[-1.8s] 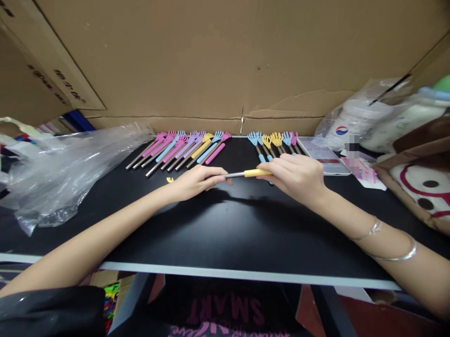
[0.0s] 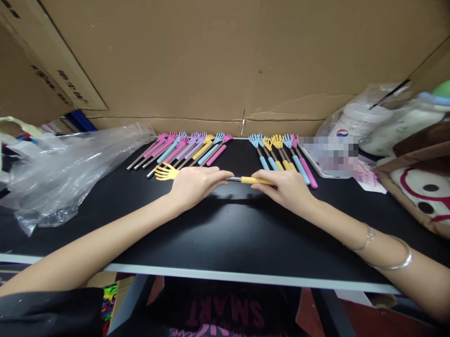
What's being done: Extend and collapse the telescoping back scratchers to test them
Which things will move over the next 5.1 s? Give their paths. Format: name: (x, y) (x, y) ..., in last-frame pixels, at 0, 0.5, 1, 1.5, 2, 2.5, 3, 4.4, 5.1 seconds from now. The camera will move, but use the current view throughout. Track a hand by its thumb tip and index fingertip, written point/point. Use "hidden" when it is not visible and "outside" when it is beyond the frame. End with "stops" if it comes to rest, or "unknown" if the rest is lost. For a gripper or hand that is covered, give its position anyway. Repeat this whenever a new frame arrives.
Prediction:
yellow telescoping back scratcher: (229, 179) (235, 183) (233, 180) (235, 170) (235, 166) (233, 171) (232, 174) stops
left hand: (227, 180)/(230, 176) (234, 185)/(237, 188) (231, 184)/(231, 180) (218, 178)/(210, 179) (217, 169)/(204, 171) (217, 169)/(204, 166) (218, 170)/(208, 167) (223, 179)/(217, 179) (223, 176)/(211, 174)
right hand: (251, 186)/(253, 182) (256, 181)/(258, 176) (254, 182)/(258, 175) (266, 166)/(274, 162) (264, 170)/(270, 163) (259, 179)/(259, 183) (258, 181)/(259, 188) (261, 175)/(272, 172) (258, 179)/(267, 180)

